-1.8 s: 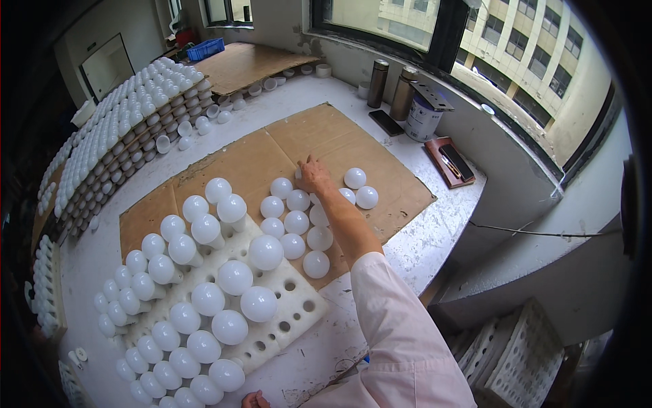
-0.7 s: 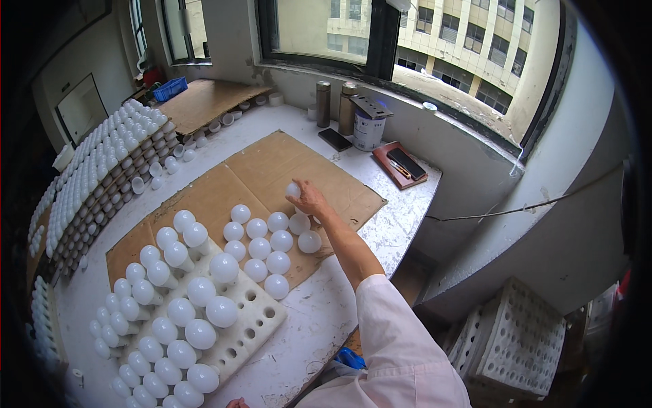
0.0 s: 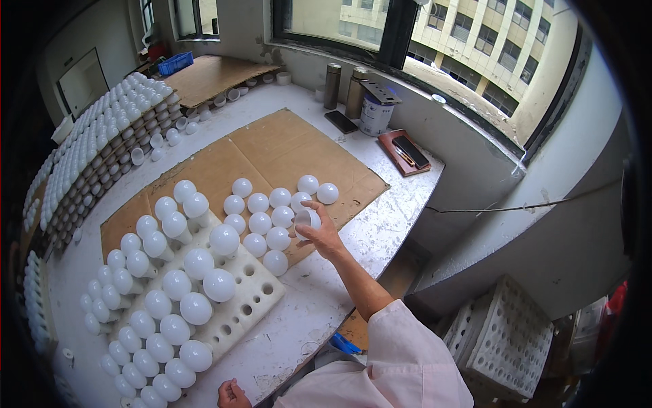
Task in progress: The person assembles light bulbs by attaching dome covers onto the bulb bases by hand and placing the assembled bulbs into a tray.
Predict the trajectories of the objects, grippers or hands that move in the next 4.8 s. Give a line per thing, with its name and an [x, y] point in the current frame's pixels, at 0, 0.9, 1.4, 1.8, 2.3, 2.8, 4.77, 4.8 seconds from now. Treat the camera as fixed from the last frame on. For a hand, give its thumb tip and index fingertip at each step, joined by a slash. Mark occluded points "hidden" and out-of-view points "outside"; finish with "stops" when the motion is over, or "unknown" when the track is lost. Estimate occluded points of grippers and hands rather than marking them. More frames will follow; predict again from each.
white dome cover: [308, 219] [311, 257] [318, 270] [295, 315] [281, 342] [279, 346] [274, 363] [271, 361]
white LED bulb base: hidden [107, 365] [114, 386] outside [268, 365] [266, 368] [271, 380] [269, 379]
left hand: [232, 383]/[231, 382] [115, 368]/[104, 370] [121, 385]/[115, 385] outside [281, 379]/[281, 363] [279, 380]/[278, 362] [269, 369]/[287, 371] [260, 365]/[285, 367]
right hand: [299, 227]/[306, 208] [308, 263]/[315, 232] [313, 284]/[325, 240] [306, 338]/[293, 286] [295, 358]/[275, 324] [293, 360]/[272, 329] [284, 381]/[258, 359] [282, 380]/[256, 353]

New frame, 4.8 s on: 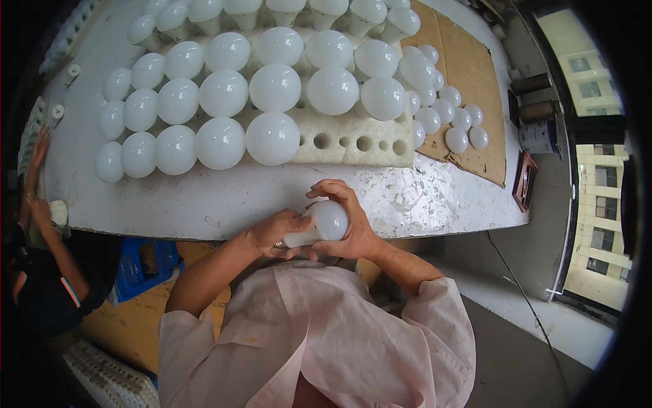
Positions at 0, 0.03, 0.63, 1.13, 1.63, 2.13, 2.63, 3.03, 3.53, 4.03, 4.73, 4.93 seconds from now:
white dome cover: [329, 220] [329, 217] [375, 157] [333, 140] stops
white LED bulb base: [300, 235] [299, 232] [339, 161] hidden hidden hidden hidden hidden hidden hidden hidden hidden
white dome cover: [417, 134] [417, 134] [417, 134] [417, 134] [417, 134] [446, 119] [440, 118] [432, 117] [424, 117] stops
left hand: [312, 221]/[317, 236] [307, 210]/[320, 230] [294, 210]/[312, 211] [293, 221]/[302, 215] [283, 215]/[290, 209] [242, 185]/[244, 180] [229, 182]/[230, 178] [221, 183]/[223, 180] [225, 188]/[226, 181] [231, 192]/[232, 187] [118, 164]/[106, 138] [128, 142]/[114, 124]
right hand: [313, 246]/[317, 202] [313, 243]/[320, 194] [340, 179]/[387, 133] [337, 170]/[362, 121] [406, 154]/[414, 123] [430, 120]/[440, 108] [414, 111]/[435, 107] [403, 111]/[431, 105] [392, 114]/[421, 101] [392, 119]/[434, 107] [414, 116]/[442, 107] [415, 114]/[441, 107]

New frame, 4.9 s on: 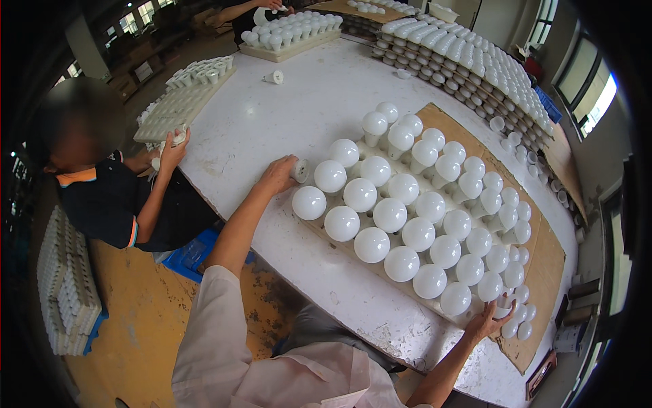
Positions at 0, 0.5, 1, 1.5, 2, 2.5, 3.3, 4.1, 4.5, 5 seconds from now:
white dome cover: [502, 307] [505, 306] [490, 344] [412, 341] [403, 338] [391, 341] [386, 346] [394, 355] [411, 334] [519, 323]
white LED bulb base: [298, 170] [235, 227] [332, 307] [383, 332] [381, 331] [377, 334] [377, 337] [383, 343] [397, 335] [500, 313]
left hand: [298, 184]/[298, 160] [268, 217]/[266, 208] [328, 321]/[335, 304] [370, 352]/[378, 333] [369, 352]/[374, 332] [365, 354]/[363, 335] [365, 358]/[363, 338] [380, 360]/[369, 349] [397, 318]/[396, 340] [382, 331]/[387, 330]
right hand: [496, 302]/[513, 302] [499, 302]/[512, 300] [485, 351]/[504, 329] [388, 361]/[419, 322] [380, 357]/[407, 319] [371, 357]/[389, 319] [367, 356]/[384, 323] [374, 353]/[385, 342] [384, 351]/[418, 319] [495, 320]/[532, 317]

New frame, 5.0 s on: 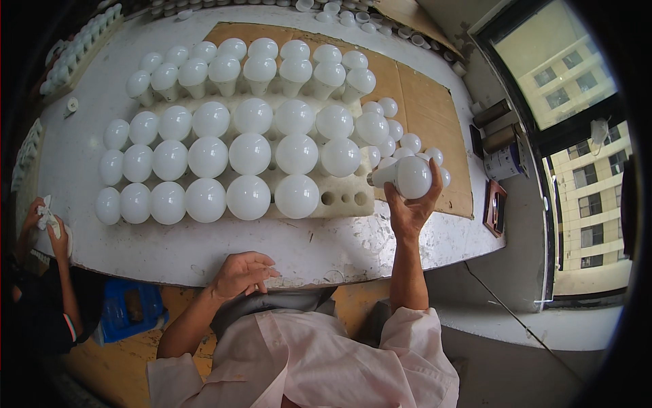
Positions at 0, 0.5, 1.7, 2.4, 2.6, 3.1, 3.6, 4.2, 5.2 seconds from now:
white dome cover: [413, 177] [378, 165] stops
white dome cover: [415, 185] [415, 185] [419, 166] [413, 167] [412, 173] [407, 175] [412, 175] [408, 177] [403, 179]
left hand: [264, 271]/[271, 265] [248, 275]/[252, 268] [238, 255]/[236, 245] [210, 239]/[204, 232] stops
right hand: [382, 188]/[429, 162] [420, 174]/[438, 161] [414, 170]/[422, 153] [407, 169]/[403, 158] [388, 175]/[400, 165] [391, 174]/[400, 165] [390, 176]/[401, 168] [392, 176]/[397, 167] [408, 174]/[409, 165]

